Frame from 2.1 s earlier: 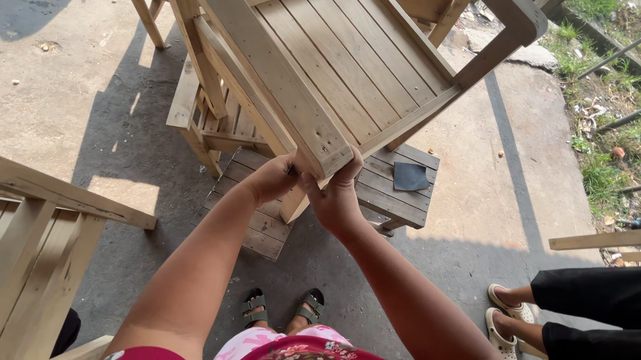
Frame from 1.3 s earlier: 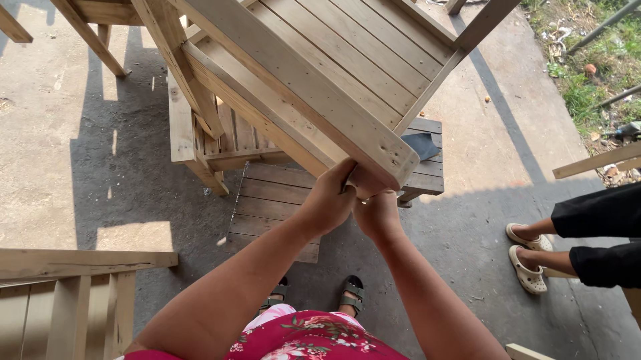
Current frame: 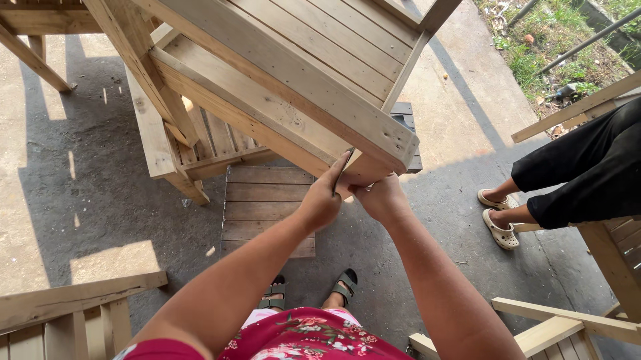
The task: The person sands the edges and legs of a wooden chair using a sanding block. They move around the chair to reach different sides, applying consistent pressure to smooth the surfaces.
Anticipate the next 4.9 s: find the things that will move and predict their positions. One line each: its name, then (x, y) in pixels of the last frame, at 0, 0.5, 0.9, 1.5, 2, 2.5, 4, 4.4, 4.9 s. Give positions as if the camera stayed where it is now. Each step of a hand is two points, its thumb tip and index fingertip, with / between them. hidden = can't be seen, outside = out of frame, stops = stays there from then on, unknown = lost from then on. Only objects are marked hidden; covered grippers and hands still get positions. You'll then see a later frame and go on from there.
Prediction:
black folded sandpaper: (342, 170) (349, 165) (346, 166) (335, 179) (341, 166) (342, 171) (347, 183) (351, 184) (354, 162)
left hand: (340, 184)/(357, 141) (352, 185)/(359, 155) (345, 191)/(350, 156) (325, 189)/(350, 147) (342, 184)/(356, 156) (356, 179)/(355, 150) (364, 184)/(354, 133) (367, 192)/(359, 133) (376, 187)/(376, 164)

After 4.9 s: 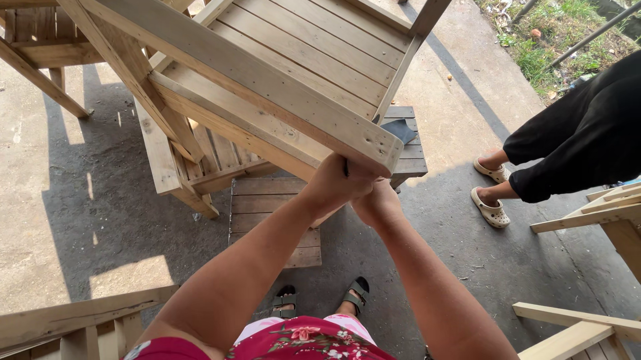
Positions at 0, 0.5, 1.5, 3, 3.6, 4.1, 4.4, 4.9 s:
black folded sandpaper: (346, 168) (342, 184) (337, 193) (327, 241) (360, 205) (361, 193) (350, 196) (357, 175)
left hand: (368, 192)/(369, 169) (353, 196)/(351, 151) (350, 209)/(339, 158) (310, 244)/(311, 234) (309, 189)/(307, 139) (306, 202)/(317, 154) (307, 154)/(305, 166) (315, 161)/(329, 160)
right hand: (350, 185)/(350, 166) (347, 187)/(348, 170) (368, 202)/(355, 180) (356, 226)/(333, 224) (361, 206)/(367, 186) (376, 187)/(353, 173) (368, 190)/(363, 169) (367, 179)/(370, 157)

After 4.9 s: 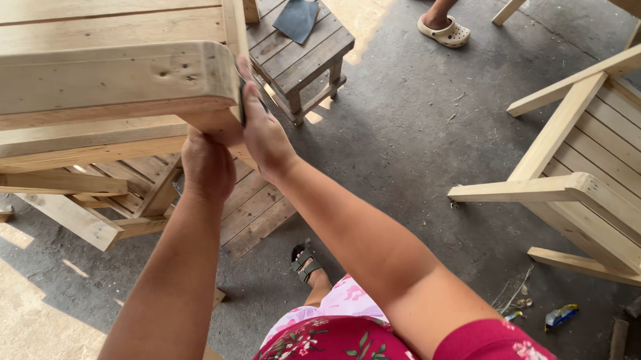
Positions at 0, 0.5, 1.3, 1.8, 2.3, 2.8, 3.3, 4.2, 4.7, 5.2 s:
black folded sandpaper: (243, 100) (259, 105) (244, 135) (230, 108) (230, 126) (231, 109) (235, 117) (243, 120) (243, 115) (245, 106)
left hand: (197, 115)/(215, 101) (203, 107)/(220, 95) (195, 107)/(212, 98) (181, 98)/(203, 90) (181, 95)/(196, 84) (181, 97)/(196, 85) (178, 97)/(194, 83) (172, 98)/(190, 83) (172, 106)/(192, 89) (166, 105)/(186, 84)
right hand: (254, 98)/(245, 68) (258, 107)/(250, 79) (262, 100)/(246, 73) (241, 157)/(248, 111) (221, 139)/(232, 55) (231, 129)/(224, 58) (225, 134)/(226, 81) (239, 121)/(233, 80) (243, 124)/(238, 91) (244, 115)/(236, 89)

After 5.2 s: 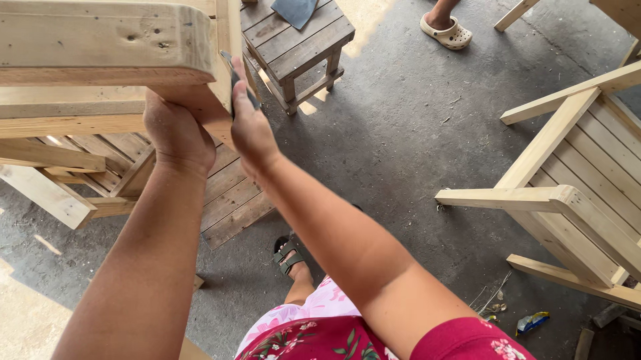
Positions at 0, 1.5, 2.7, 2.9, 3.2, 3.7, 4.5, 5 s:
black folded sandpaper: (239, 84) (243, 110) (231, 106) (241, 86) (238, 118) (252, 117) (250, 113) (248, 106)
left hand: (156, 75)/(178, 56) (156, 87)/(177, 71) (160, 89)/(181, 76) (154, 84)/(172, 66) (154, 89)/(177, 72) (158, 92)/(177, 76) (176, 118)/(192, 103) (175, 114)/(191, 101)
right hand: (237, 93)/(231, 66) (239, 112)/(241, 86) (225, 105)/(228, 63) (237, 103)/(235, 76) (230, 118)/(236, 76) (246, 121)/(243, 105) (249, 113)/(244, 93) (253, 114)/(249, 104)

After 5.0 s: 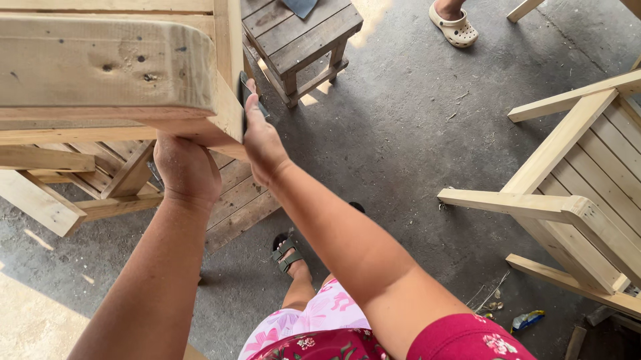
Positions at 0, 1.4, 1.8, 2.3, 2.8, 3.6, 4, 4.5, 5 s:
black folded sandpaper: (247, 102) (255, 149) (256, 151) (254, 105) (250, 93) (229, 107) (238, 113) (232, 112) (245, 135)
left hand: (168, 112)/(186, 97) (171, 112)/(188, 95) (173, 112)/(191, 95) (183, 106)/(201, 90) (183, 103)/(201, 87) (167, 108)/(194, 91) (168, 116)/(188, 99) (164, 117)/(191, 101) (170, 118)/(188, 101)
right hand: (253, 112)/(249, 99) (252, 140)/(248, 116) (251, 143)/(250, 117) (256, 116)/(246, 92) (248, 102)/(238, 75) (231, 145)/(235, 101) (244, 144)/(242, 107) (238, 149)/(238, 110) (239, 131)/(241, 90)

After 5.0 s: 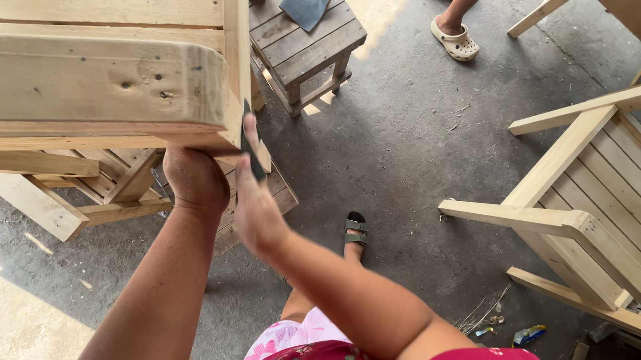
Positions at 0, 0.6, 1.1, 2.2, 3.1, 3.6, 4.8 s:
black folded sandpaper: (251, 145) (257, 96) (294, 194) (224, 150) (226, 129) (213, 128) (221, 138)
left hand: (178, 126)/(195, 110) (189, 112)/(209, 94) (248, 184)/(208, 136) (222, 144)/(193, 146) (219, 138)/(183, 133) (222, 139)/(199, 130) (226, 139)/(192, 130)
right hand: (246, 141)/(248, 101) (251, 77)/(213, 69) (282, 195)/(283, 193) (260, 70)/(233, 85) (260, 84)/(232, 84) (253, 121)/(247, 101) (222, 90)/(200, 84)

